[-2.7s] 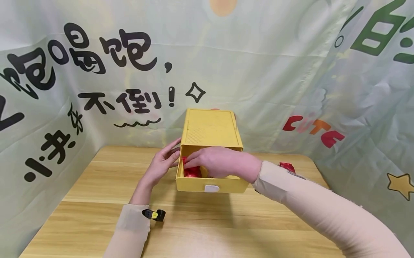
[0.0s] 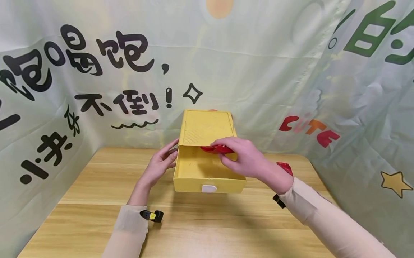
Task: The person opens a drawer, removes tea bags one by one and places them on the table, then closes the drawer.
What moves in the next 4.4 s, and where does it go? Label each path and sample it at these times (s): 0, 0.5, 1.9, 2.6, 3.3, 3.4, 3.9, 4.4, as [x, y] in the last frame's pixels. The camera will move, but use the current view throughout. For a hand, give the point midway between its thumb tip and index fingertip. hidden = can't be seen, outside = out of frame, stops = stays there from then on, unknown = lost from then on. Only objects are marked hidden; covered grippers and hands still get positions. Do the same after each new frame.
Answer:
shiny red tea packet: [217, 149] [228, 146] [256, 156] [258, 163] [256, 168] stops
right hand: [219, 152] [232, 149] [260, 157] [262, 164] [262, 170] [262, 170] [262, 173] [260, 175]

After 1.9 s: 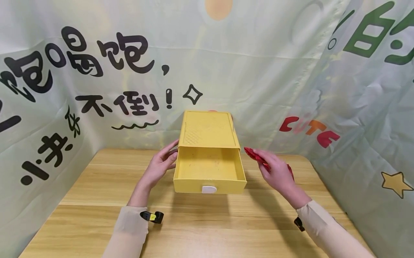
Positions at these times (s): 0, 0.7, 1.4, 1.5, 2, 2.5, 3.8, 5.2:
shiny red tea packet: [256, 157] [258, 164] [256, 168] [256, 169] stops
right hand: [260, 157] [262, 165] [262, 170] [262, 171] [262, 174] [260, 176] [261, 165] [226, 189]

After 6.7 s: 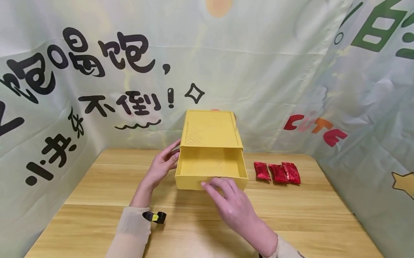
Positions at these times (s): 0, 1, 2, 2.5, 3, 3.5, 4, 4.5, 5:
yellow drawer with white handle: [212, 172] [212, 165] [211, 158] stops
right hand: [212, 187] [214, 175] [213, 161] [213, 157] [213, 156] [214, 162] [210, 172] stops

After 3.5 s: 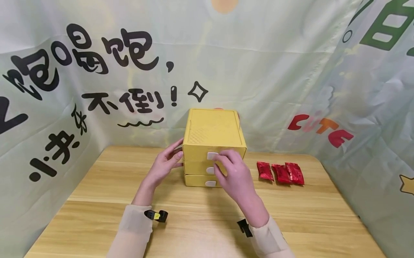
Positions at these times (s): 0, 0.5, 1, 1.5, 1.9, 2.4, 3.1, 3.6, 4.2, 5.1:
yellow drawer with white handle: [211, 169] [211, 169] [210, 168] [210, 169] [210, 172] [210, 176] [210, 184] [210, 190] [212, 193] [212, 193]
right hand: [217, 162] [213, 172] [213, 171] [214, 171] [215, 175] [216, 180] [215, 193] [217, 203] [213, 195] [220, 182]

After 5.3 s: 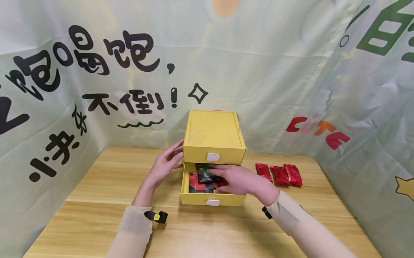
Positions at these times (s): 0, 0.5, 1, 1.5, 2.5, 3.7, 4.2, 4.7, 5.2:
green and black tea bag: [206, 173] [205, 174] [204, 175] [206, 173] [222, 172] [264, 174] [286, 187] [296, 194] [299, 200]
right hand: [215, 183] [208, 180] [207, 179] [209, 175] [226, 173] [276, 178] [292, 188] [303, 196] [307, 205]

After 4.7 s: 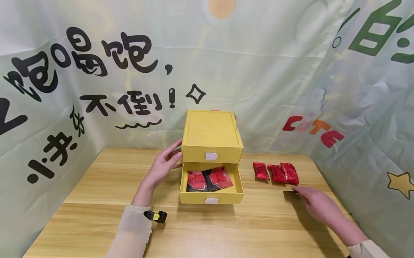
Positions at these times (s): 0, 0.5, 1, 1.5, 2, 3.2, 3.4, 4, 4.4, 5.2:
green and black tea bag: [292, 191] [295, 196] stops
red and black tea bag: [218, 178] [218, 178] [218, 178] [218, 178] [218, 178] [214, 177] [212, 177] [211, 176] [212, 174] [214, 170]
right hand: [300, 193] [303, 202] [301, 201] [279, 181] [254, 173] [216, 183] [216, 186] [217, 186] [219, 179] [217, 173]

